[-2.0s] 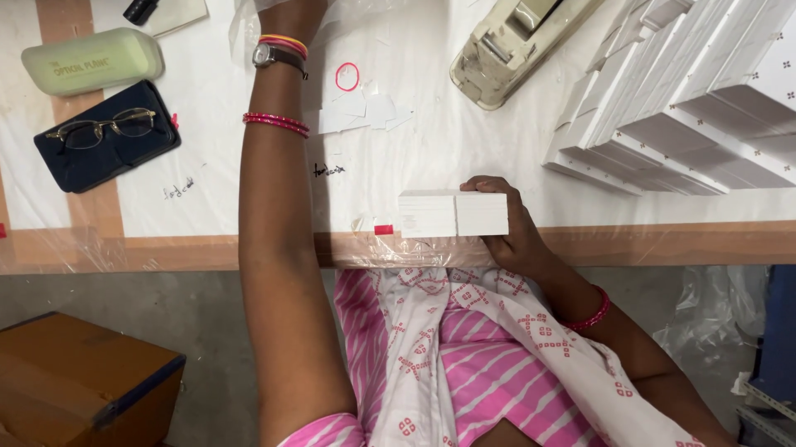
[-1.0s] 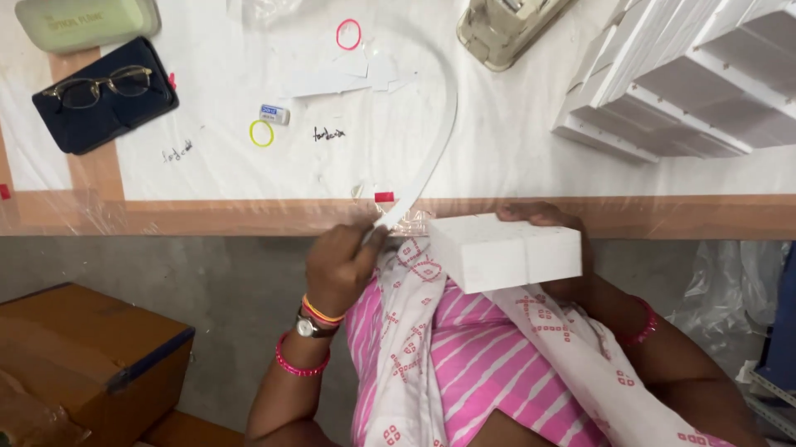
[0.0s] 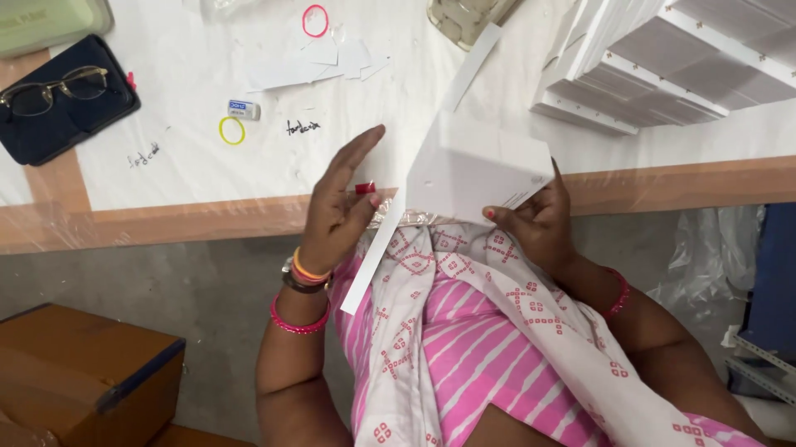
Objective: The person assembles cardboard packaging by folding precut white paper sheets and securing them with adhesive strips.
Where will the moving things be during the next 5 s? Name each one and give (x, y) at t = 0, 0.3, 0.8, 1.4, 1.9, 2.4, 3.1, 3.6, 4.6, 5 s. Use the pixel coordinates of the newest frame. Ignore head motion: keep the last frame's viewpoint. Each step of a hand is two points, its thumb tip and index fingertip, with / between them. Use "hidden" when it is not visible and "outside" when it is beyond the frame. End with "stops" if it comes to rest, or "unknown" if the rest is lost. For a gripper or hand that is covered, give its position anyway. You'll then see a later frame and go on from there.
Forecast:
stack of white cards: (479, 171) (445, 186) (433, 186) (334, 138) (424, 156) (434, 146) (440, 150) (445, 154) stops
long white paper strip: (408, 180) (408, 180) (408, 180) (403, 215) (405, 215) (405, 215) (405, 215) (405, 215) (405, 215) (474, 72)
left hand: (384, 196)/(383, 133) (382, 195)/(401, 139) (375, 191)/(400, 146) (312, 178)/(303, 158) (386, 153)/(396, 130) (403, 142)/(402, 136) (411, 193)/(421, 74) (409, 183)/(466, 90) (438, 250)/(444, 157) (441, 234)/(437, 163)
right hand: (490, 209)/(511, 160) (457, 195)/(476, 160) (487, 196)/(472, 157) (422, 266)/(413, 211) (465, 262)/(460, 260) (453, 203)/(489, 135) (437, 214)/(489, 132) (436, 212)/(498, 127) (471, 161)/(498, 87) (482, 99)/(483, 56)

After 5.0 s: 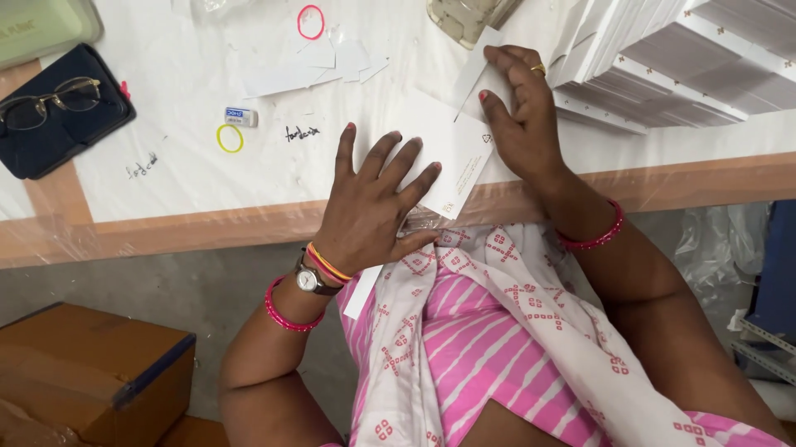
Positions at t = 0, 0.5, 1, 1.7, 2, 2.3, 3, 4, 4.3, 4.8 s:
long white paper strip: (473, 72) (467, 95) (463, 100) (477, 81) (469, 94) (457, 124) (451, 142) (391, 235) (390, 236) (395, 255)
left hand: (439, 237)/(435, 164) (437, 232)/(437, 165) (430, 221)/(435, 165) (427, 217)/(439, 166) (428, 218)/(437, 165) (429, 216)/(437, 164) (428, 212)/(439, 167) (383, 208)/(392, 177) (374, 241)/(380, 213) (401, 231)/(403, 227)
right hand: (481, 97)/(482, 52) (468, 95)/(475, 76) (476, 97)/(475, 86) (481, 71)/(482, 83) (473, 93)/(479, 108) (470, 117)/(459, 107) (460, 145)/(454, 128) (433, 213)/(440, 169) stops

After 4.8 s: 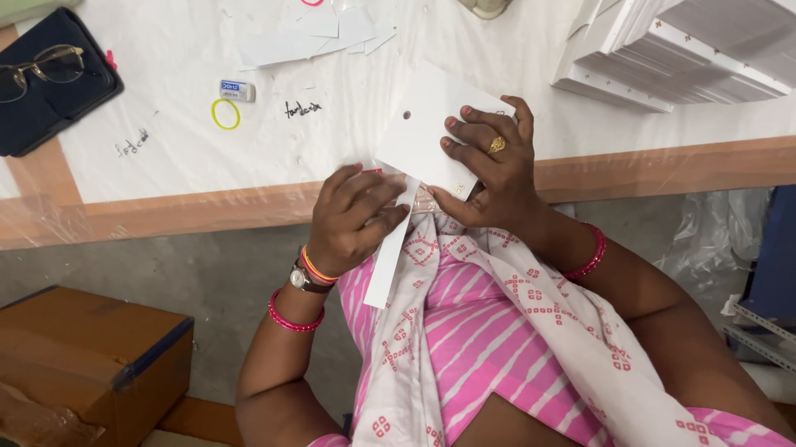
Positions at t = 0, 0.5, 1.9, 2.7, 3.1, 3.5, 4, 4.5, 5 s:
long white paper strip: (394, 236) (390, 220) (391, 219) (403, 237) (405, 241) (418, 223) (431, 189) (445, 158) (457, 139)
left hand: (400, 212)/(403, 208) (378, 198)/(369, 129) (367, 222)/(372, 188) (411, 206)/(418, 198) (417, 200)/(426, 190) (427, 189)/(434, 173) (426, 166)/(441, 161) (436, 146)/(446, 139) (445, 134)/(444, 131)
right hand: (431, 189)/(447, 147) (472, 202)/(451, 154) (440, 201)/(456, 157) (437, 190)/(456, 150) (437, 193)/(456, 153) (439, 192)/(453, 155) (444, 188)/(454, 154) (435, 190)/(459, 163) (436, 193)/(457, 162)

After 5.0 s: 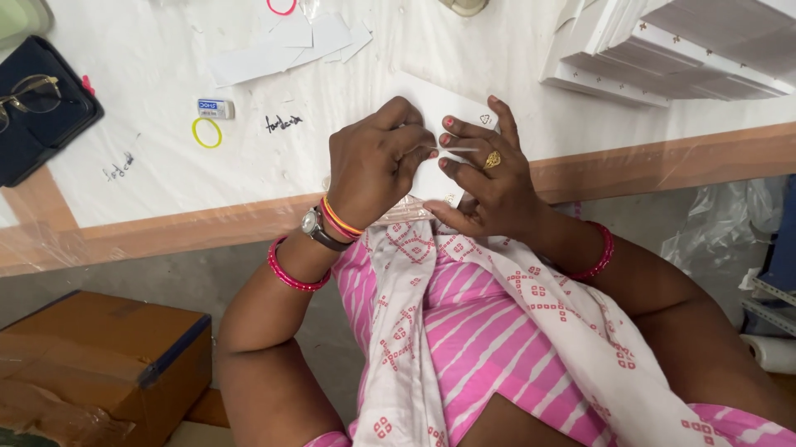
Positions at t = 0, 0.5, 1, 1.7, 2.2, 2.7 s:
stack of white cards: (437, 139) (433, 143) (422, 147) (417, 157) (419, 170) (421, 165)
long white paper strip: (444, 149) (445, 133) (445, 117) hidden hidden (410, 176)
left hand: (431, 146)/(428, 143) (432, 139)/(425, 130) (432, 118)/(431, 103) (451, 106)/(449, 101) (461, 106)/(455, 107) (451, 123)/(442, 113)
right hand: (427, 203)/(446, 171) (427, 207)/(426, 162) (423, 199)/(426, 157) (424, 198)/(426, 150) (425, 198)/(428, 153) (424, 197)/(431, 156)

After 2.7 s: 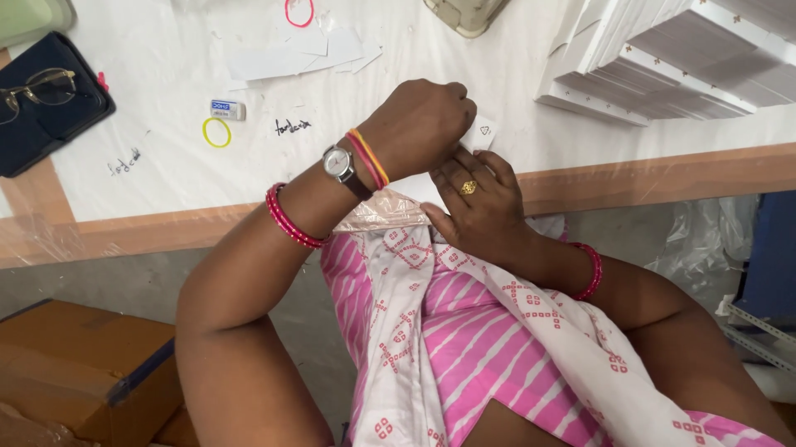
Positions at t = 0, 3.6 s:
stack of white cards: (425, 174) (435, 159)
long white paper strip: (414, 184) (431, 161)
left hand: (456, 136)/(448, 125) outside

